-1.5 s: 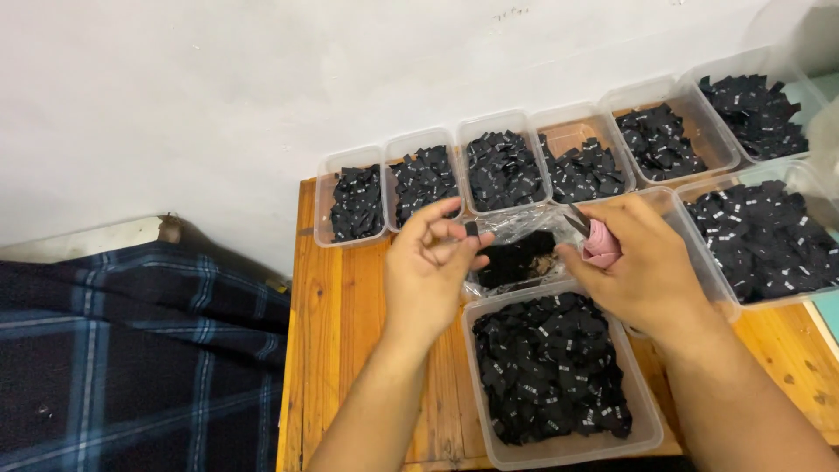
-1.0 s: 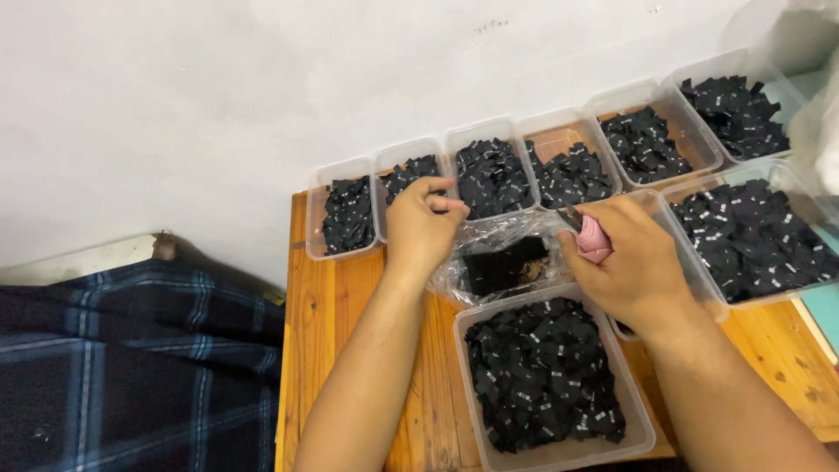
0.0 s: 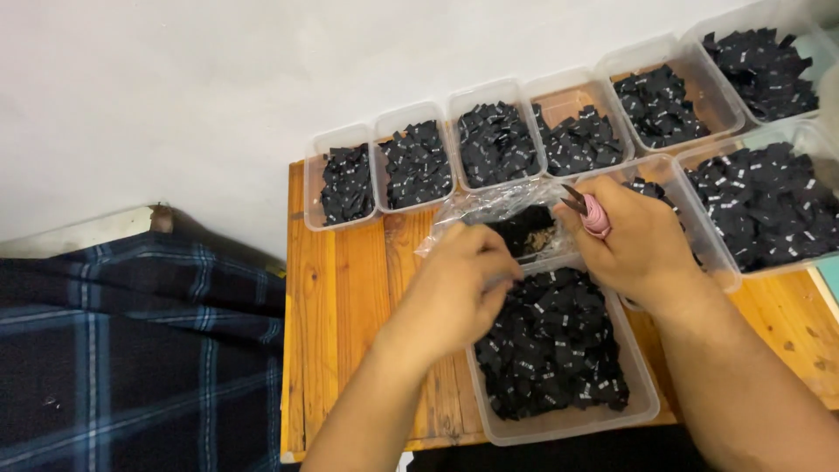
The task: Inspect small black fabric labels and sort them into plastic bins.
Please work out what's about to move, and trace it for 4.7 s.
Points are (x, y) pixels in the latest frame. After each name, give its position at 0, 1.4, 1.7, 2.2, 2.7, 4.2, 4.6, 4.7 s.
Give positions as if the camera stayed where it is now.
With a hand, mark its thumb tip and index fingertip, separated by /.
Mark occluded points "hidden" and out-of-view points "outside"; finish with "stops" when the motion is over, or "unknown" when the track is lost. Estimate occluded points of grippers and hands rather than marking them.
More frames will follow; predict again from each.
pink-handled thread snips: (590, 212) (573, 254) (579, 246) (583, 250) (573, 249) (538, 262) stops
left hand: (508, 283)/(521, 277) (527, 267)/(507, 226) (512, 257)/(498, 234) (529, 262)/(522, 246) (519, 253)/(518, 242) (505, 260)/(511, 265) stops
right hand: (561, 211)/(583, 212) (540, 271)/(538, 264) (541, 258)/(537, 247) (546, 256)/(540, 251) (545, 252)/(540, 231) (538, 270)/(536, 273) stops

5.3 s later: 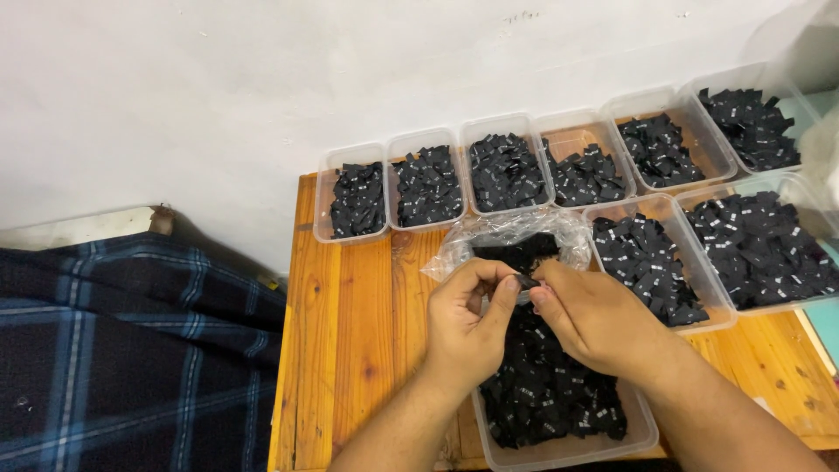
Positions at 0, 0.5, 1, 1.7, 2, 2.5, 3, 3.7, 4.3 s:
pink-handled thread snips: (539, 283) (538, 281) (539, 279) (568, 259) (601, 251) (569, 288) (567, 284) (554, 292) (556, 275)
left hand: (514, 274)/(519, 278) (518, 275)/(522, 282) (517, 275)/(521, 279) (496, 267)/(495, 262) (497, 263)/(494, 254) (489, 285)/(505, 282) (492, 286)/(502, 287) (501, 292)/(504, 296) (500, 277)/(504, 276)
right hand: (537, 290)/(537, 294) (537, 289)/(535, 288) (539, 286)/(536, 288) (573, 261)/(557, 275) (573, 256)/(574, 244) (559, 307)/(555, 297) (549, 294)/(536, 279) (537, 304)/(534, 292) (546, 302)/(564, 284)

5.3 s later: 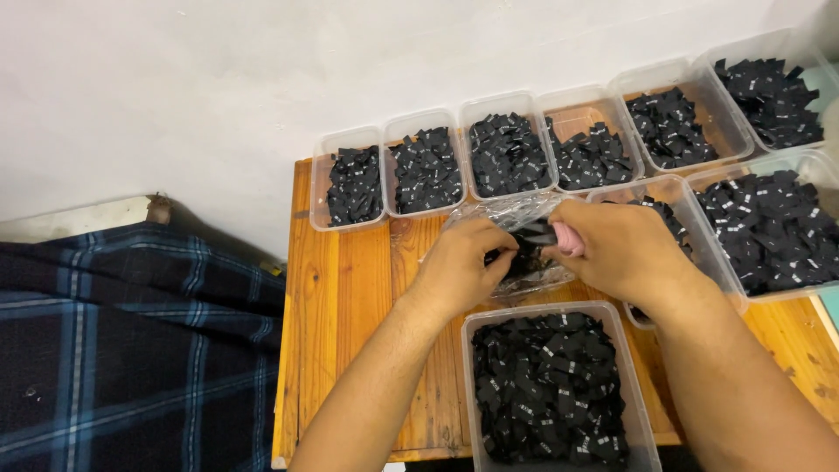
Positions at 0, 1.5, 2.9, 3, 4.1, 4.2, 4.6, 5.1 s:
pink-handled thread snips: (560, 237) (545, 254) (590, 223) (590, 222) (571, 248) (565, 251) (562, 250) (575, 246)
left hand: (510, 254)/(517, 246) (512, 269)/(512, 258) (503, 246)/(505, 234) (493, 233)/(498, 231) (494, 271)/(503, 295) (504, 272)/(503, 294) (514, 277)/(507, 305) (512, 265)/(528, 245)
right hand: (558, 257)/(563, 233) (547, 257)/(525, 223) (561, 221)/(565, 201) (561, 222)/(567, 198) (568, 260)/(549, 225) (562, 254)/(544, 230) (564, 261)/(541, 216) (572, 259)/(539, 210)

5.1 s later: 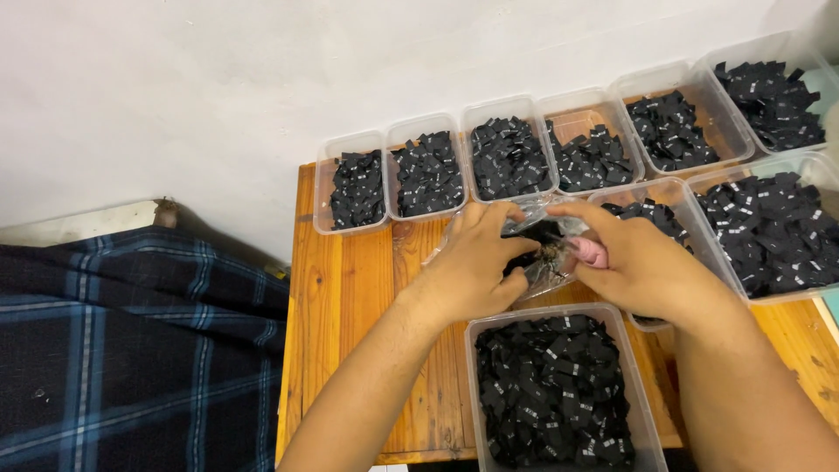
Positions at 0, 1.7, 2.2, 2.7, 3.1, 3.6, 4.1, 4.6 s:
pink-handled thread snips: (585, 250) hidden (566, 229) (575, 233) (639, 208) (623, 219) (583, 245) (577, 249)
left hand: (521, 270)/(537, 249) (491, 265)/(497, 248) (513, 301)/(511, 241) (515, 301)/(512, 232) (528, 263)/(547, 245) (528, 272)/(530, 269) (524, 267)/(532, 259) (535, 300)/(539, 298)

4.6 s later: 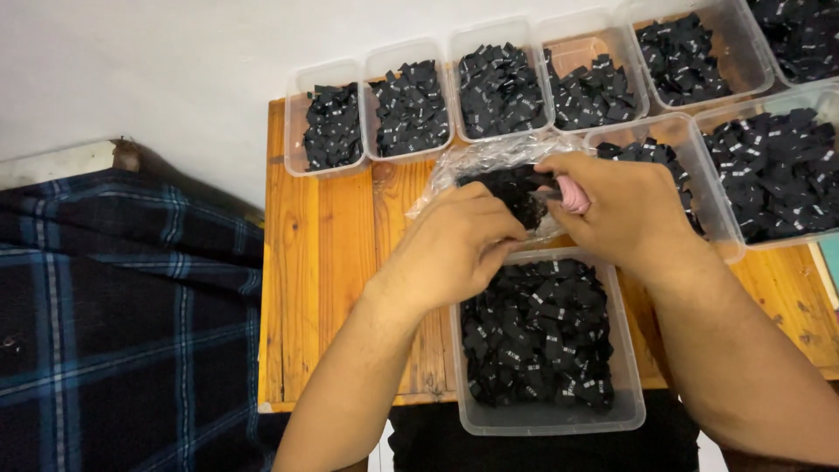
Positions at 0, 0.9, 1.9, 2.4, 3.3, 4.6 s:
pink-handled thread snips: (566, 194) (616, 184) (586, 186) (588, 181) (608, 169) (610, 172)
left hand: (517, 248)/(522, 246) (532, 277)/(536, 273) (512, 199)/(514, 173) (516, 213)/(517, 190) (522, 210)/(517, 216) (519, 205)/(525, 183)
right hand: (551, 201)/(548, 167) (562, 207)/(561, 188) (545, 212)/(544, 186) (557, 208)/(548, 179) (564, 198)/(560, 159) (557, 198)/(561, 163)

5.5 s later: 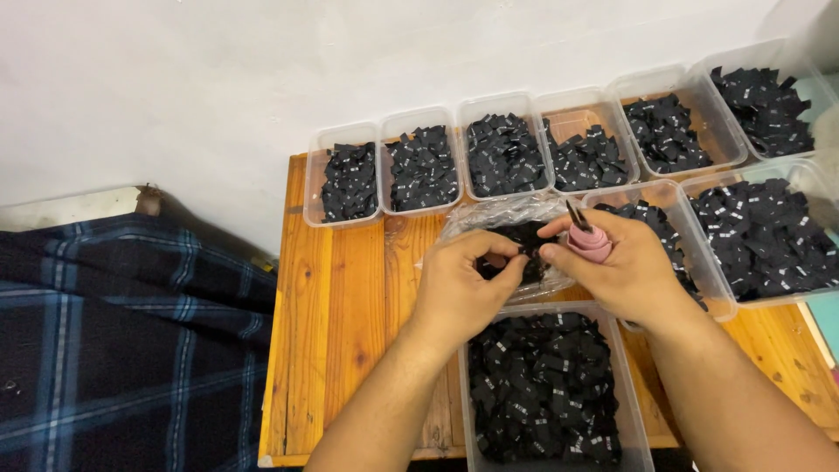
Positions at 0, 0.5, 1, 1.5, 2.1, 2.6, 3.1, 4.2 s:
pink-handled thread snips: (586, 237) (575, 253) (588, 238) (581, 246) (552, 252) (548, 255) (548, 256) (571, 239)
small black fabric label: (528, 250) (528, 260) (537, 249) (517, 237) stops
left hand: (522, 257)/(522, 253) (527, 265)/(528, 259) (531, 260)/(532, 249) (515, 244)/(514, 236) (515, 242)/(513, 242) (512, 247)/(513, 240) (514, 248)/(515, 242) (514, 245)/(515, 236)
right hand: (546, 249)/(544, 234) (537, 262)/(533, 250) (545, 243)/(545, 236) (553, 247)/(546, 230) (556, 256)/(545, 253) (550, 260)/(540, 257) (551, 259)/(542, 258) (565, 245)/(554, 234)

